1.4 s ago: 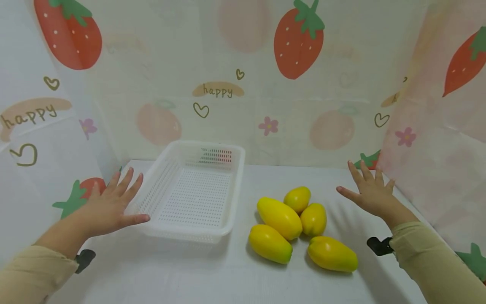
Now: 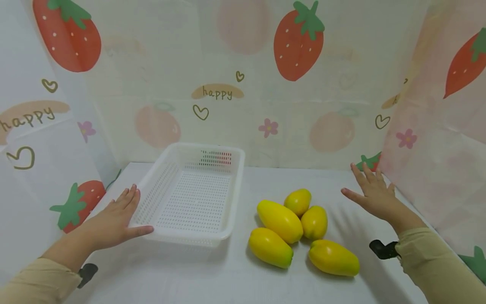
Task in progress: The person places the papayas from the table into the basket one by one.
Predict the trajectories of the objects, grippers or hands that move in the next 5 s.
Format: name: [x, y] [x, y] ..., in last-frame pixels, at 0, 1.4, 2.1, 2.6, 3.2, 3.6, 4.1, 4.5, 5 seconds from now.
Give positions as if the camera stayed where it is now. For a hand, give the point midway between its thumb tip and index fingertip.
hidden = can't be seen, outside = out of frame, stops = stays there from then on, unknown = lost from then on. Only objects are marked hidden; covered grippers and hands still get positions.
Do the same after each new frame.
yellow papaya: [334, 258] [334, 258] [334, 258] [333, 256] [331, 254] [328, 253] [329, 251] [335, 242] [324, 212]
right hand: [337, 175] [334, 216] [328, 235] [326, 244] [327, 243] [326, 239] [327, 237] [334, 228] [324, 203]

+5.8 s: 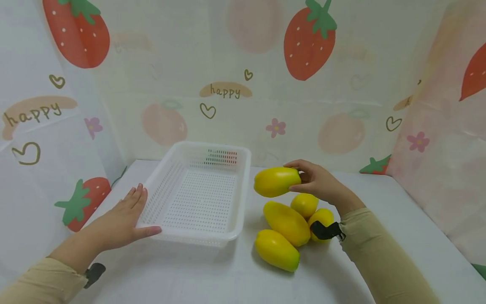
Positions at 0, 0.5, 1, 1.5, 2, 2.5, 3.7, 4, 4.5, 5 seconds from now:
yellow papaya: [277, 182] [250, 179] [219, 178] [198, 177] [187, 177] [182, 187] [189, 204] [190, 203] [210, 205] [210, 205]
right hand: [280, 176] [254, 173] [227, 172] [207, 172] [197, 172] [191, 184] [193, 196] [195, 196] [197, 192] [194, 189]

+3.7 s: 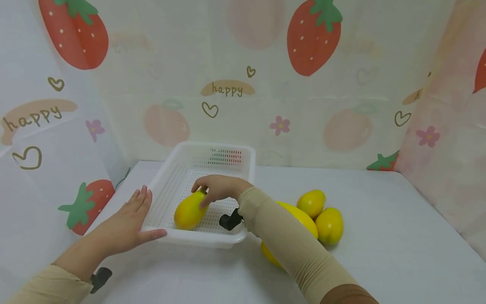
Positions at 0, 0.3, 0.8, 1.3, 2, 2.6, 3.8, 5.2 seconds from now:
yellow papaya: [191, 211] [193, 211] [214, 213] stops
right hand: [197, 197] [199, 197] [200, 193] [198, 190] [218, 170] [256, 164] [319, 184] [329, 212]

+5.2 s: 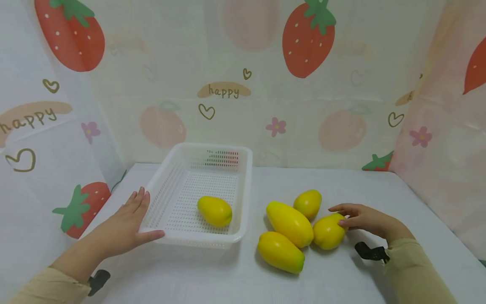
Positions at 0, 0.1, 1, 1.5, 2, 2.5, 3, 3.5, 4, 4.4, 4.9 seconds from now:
yellow papaya: [330, 231] [331, 233] [332, 231] [332, 229] [331, 214] [317, 187] [289, 170] [246, 163] [201, 176] [181, 182] [171, 192]
right hand: [325, 212] [327, 214] [331, 222] [332, 219] [334, 206] [320, 183] [294, 166] [255, 159] [215, 169] [197, 175] [186, 184]

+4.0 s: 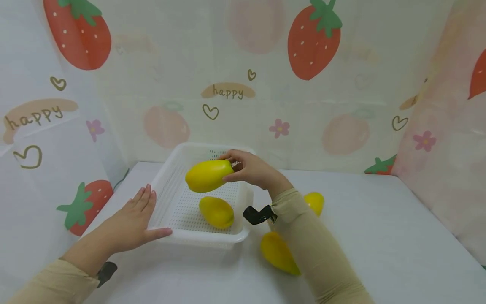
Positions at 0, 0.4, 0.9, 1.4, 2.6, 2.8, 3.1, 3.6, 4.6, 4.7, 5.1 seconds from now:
yellow papaya: [209, 176] [188, 181] [177, 190] [176, 201] [175, 215] [175, 216] [176, 215] [190, 208] stops
right hand: [219, 169] [201, 175] [189, 183] [187, 194] [189, 209] [190, 210] [191, 206] [190, 202] [201, 180] [205, 177] [220, 172]

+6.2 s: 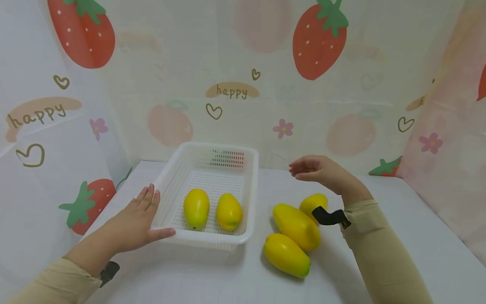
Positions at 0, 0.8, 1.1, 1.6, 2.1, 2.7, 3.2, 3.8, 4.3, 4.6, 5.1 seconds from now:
yellow papaya: [314, 206] [314, 206] [317, 209] [317, 209] [317, 210] [315, 210] [315, 209] [319, 207] [321, 199] [321, 192] [320, 173]
right hand: [286, 171] [310, 190] [309, 195] [312, 200] [311, 204] [310, 205] [311, 203] [315, 200] [317, 193] [318, 186] [316, 168]

